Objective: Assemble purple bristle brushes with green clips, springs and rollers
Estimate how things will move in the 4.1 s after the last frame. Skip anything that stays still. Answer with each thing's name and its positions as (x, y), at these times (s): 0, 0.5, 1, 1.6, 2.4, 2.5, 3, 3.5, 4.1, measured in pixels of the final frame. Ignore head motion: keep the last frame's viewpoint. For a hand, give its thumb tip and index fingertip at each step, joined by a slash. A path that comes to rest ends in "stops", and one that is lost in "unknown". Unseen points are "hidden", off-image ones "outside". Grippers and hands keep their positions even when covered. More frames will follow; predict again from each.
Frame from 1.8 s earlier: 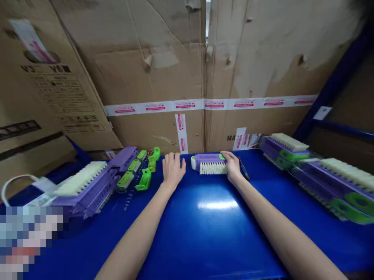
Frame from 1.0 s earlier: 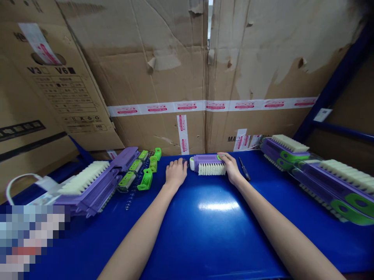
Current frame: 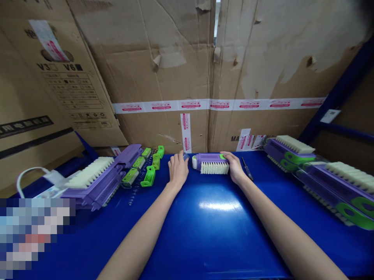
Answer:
clear plastic roller cap: (186, 157) (187, 157) (190, 158) (190, 161) stops
left hand: (187, 159)/(182, 151) (189, 159)/(188, 152) (192, 160)/(191, 153) (194, 167)/(189, 150) (195, 170)/(192, 151) (196, 169)/(193, 152) (200, 172)/(199, 158) stops

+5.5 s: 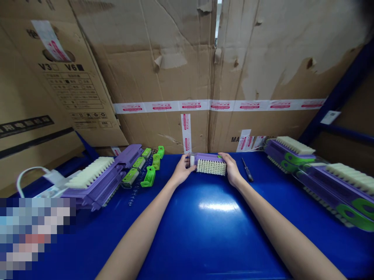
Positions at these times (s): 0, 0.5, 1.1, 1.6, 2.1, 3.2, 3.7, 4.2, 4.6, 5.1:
purple bristle brush with green clip and roller: (209, 163) (206, 165) (193, 166) (192, 166) (190, 162) stops
purple bristle brush body: (129, 155) (129, 155) (129, 155) (129, 155) (129, 155) (134, 151) (132, 152) (135, 145) (159, 138) (214, 148)
left hand: (197, 166)/(191, 155) (191, 157)/(187, 157) (195, 157)/(192, 153) (190, 156)/(192, 157) (188, 154)/(182, 153) (138, 149)/(124, 144) (144, 146)/(126, 142) (146, 142)/(127, 136) (168, 134)/(150, 130) (221, 146)/(205, 139)
right hand: (222, 154)/(218, 155) (217, 156)/(213, 156) (199, 171)/(195, 161) (207, 165)/(208, 155) (204, 169)/(204, 157) (208, 164)/(203, 167) (206, 166)/(203, 170) (207, 165)/(204, 168) (207, 162)/(206, 159) (209, 163)/(224, 145)

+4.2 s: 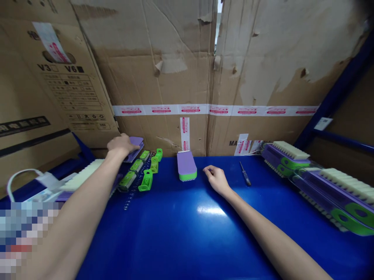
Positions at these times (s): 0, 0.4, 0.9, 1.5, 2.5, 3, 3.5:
purple bristle brush with green clip and roller: (187, 165) (187, 165) (187, 165) (187, 165) (134, 147) (131, 152) (132, 147)
purple bristle brush body: (133, 148) (158, 142) (213, 152) (209, 161) stops
left hand: (145, 144)/(125, 138) (167, 137)/(149, 132) (219, 150)/(204, 143) (194, 162)/(183, 154) (142, 146)/(126, 137) (140, 148)/(121, 140) (138, 147)/(123, 135)
right hand: (205, 169)/(202, 172) (206, 166)/(205, 162) (207, 167)/(222, 149) (217, 167)/(215, 156) (214, 168)/(212, 157) stops

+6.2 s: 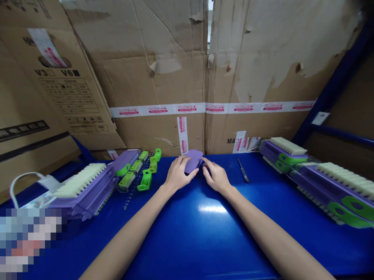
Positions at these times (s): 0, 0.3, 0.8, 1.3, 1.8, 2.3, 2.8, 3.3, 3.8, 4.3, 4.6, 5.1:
green plastic clip: (145, 180) (145, 180) (145, 180) (145, 180) (145, 180) (145, 180) (145, 180) (145, 180) (145, 180) (145, 180) (144, 180) (166, 174)
left hand: (197, 170)/(191, 159) (189, 165)/(192, 162) (195, 169)/(190, 180) (188, 165)/(183, 173) (190, 165)/(188, 159) (190, 167)/(191, 160) (183, 163)/(183, 160) (181, 164)/(179, 156) (183, 165)/(180, 156) (174, 168)/(169, 168) (168, 172)/(163, 171) (190, 174)/(188, 172)

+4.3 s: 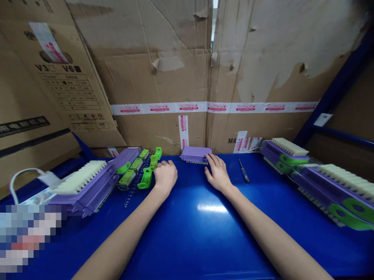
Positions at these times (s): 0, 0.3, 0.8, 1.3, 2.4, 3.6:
green plastic clip: (145, 179) (145, 179) (167, 172) (189, 166) (215, 159) (213, 161)
left hand: (175, 167)/(170, 166) (169, 171)/(163, 169) (191, 173)/(189, 171) (192, 168)/(188, 163) (186, 168)/(182, 153) (181, 165)/(180, 163)
right hand: (207, 167)/(206, 155) (207, 167)/(206, 155) (207, 167)/(206, 155) (205, 166)/(203, 158) (218, 158)/(222, 154) (216, 159)/(216, 156)

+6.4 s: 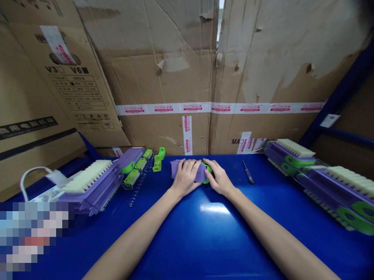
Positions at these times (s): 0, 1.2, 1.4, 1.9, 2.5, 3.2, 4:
purple bristle brush body: (189, 171) (187, 171) (187, 170) (189, 170) (204, 160) stops
green plastic clip: (208, 173) (204, 170) (205, 168) (210, 166) (216, 165) stops
left hand: (201, 177)/(201, 161) (198, 178)/(200, 160) (199, 177)/(202, 160) (199, 178)/(198, 161) (191, 172)/(190, 158) (191, 172)/(192, 159) (170, 160)/(173, 154)
right hand: (206, 171)/(202, 159) (204, 169)/(205, 157) (201, 171)/(204, 157) (201, 170)/(205, 156) (220, 157)/(224, 153) (220, 160)/(222, 152) (220, 160)/(222, 152)

